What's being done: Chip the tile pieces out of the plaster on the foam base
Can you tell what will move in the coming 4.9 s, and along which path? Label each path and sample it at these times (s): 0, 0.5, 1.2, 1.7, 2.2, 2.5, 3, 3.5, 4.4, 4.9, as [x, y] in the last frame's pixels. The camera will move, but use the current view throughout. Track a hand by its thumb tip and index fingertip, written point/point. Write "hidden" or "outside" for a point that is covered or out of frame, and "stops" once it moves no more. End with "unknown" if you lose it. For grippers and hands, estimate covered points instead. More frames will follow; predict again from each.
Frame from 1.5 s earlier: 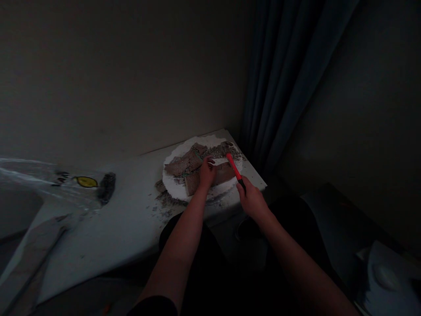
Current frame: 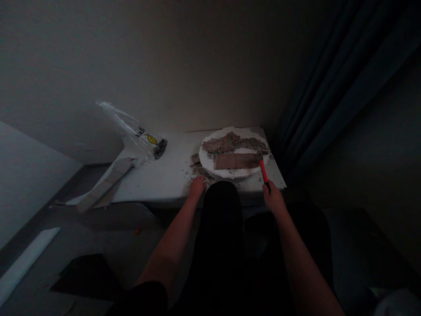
red-handled hammer: [264, 172] [266, 171] [266, 171] [266, 171] [266, 171] [266, 171] [266, 165] [261, 154] [262, 152] [258, 159]
left hand: [205, 184]/[206, 182] [202, 181]/[202, 181] [250, 159]/[250, 159] [249, 153]/[248, 155] stops
right hand: [264, 187]/[264, 182] [267, 186]/[265, 181] [267, 186]/[264, 182] [267, 186]/[265, 181] [267, 186]/[265, 181] [267, 186]/[264, 183] [268, 181]/[266, 176] [260, 170]/[260, 164] [260, 168]/[260, 163] [259, 172]/[259, 166]

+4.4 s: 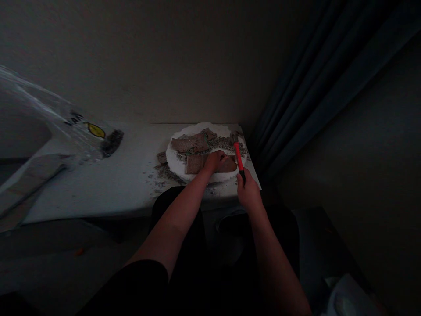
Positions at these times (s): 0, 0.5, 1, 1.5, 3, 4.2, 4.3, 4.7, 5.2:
red-handled hammer: [239, 159] [236, 166] [237, 163] [237, 169] [241, 177] stops
left hand: [226, 159]/[225, 160] [226, 159]/[225, 160] [219, 156]/[222, 149] [214, 150]/[216, 145] [182, 185]/[177, 184] [223, 159]/[223, 156] [226, 160]/[225, 156] stops
right hand: [237, 178]/[237, 170] [236, 181]/[236, 174] [236, 181]/[237, 174] [238, 187]/[238, 180] [240, 192]/[239, 186] stops

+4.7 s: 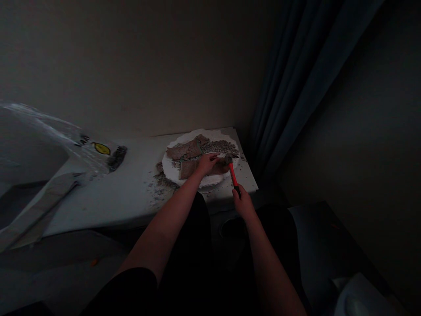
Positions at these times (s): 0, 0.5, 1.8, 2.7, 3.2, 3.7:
red-handled hammer: [234, 176] [233, 175] [230, 160] [229, 160] [227, 163] [224, 169]
left hand: [219, 160]/[220, 155] [219, 159]/[220, 157] [220, 158]/[218, 152] [218, 159]/[215, 149] [209, 157]/[208, 147] [205, 157]/[205, 149]
right hand: [234, 191]/[233, 185] [234, 191]/[233, 186] [231, 177]/[232, 169] [229, 177]/[231, 169] [228, 179]/[229, 171] [226, 183]/[227, 177]

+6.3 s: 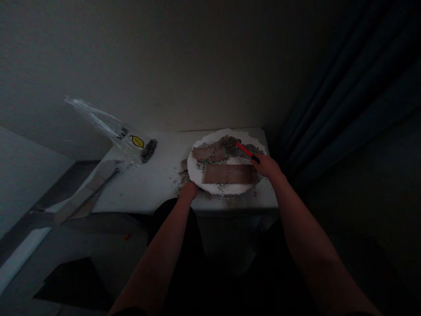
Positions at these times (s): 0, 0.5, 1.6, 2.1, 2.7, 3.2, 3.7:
red-handled hammer: [246, 151] [272, 160] [277, 162] [270, 168] [266, 173] [264, 175] [261, 175]
left hand: [198, 187]/[197, 183] [223, 170]/[223, 168] [248, 167]/[248, 166] [248, 168]/[246, 157] [247, 169]/[247, 157] [240, 167]/[242, 154] [240, 166]/[242, 155]
right hand: [252, 161]/[252, 155] [268, 175]/[264, 174] [277, 176]/[273, 173] [271, 188]/[265, 184] [268, 192]/[264, 185] [266, 193]/[263, 185] [263, 194]/[261, 188]

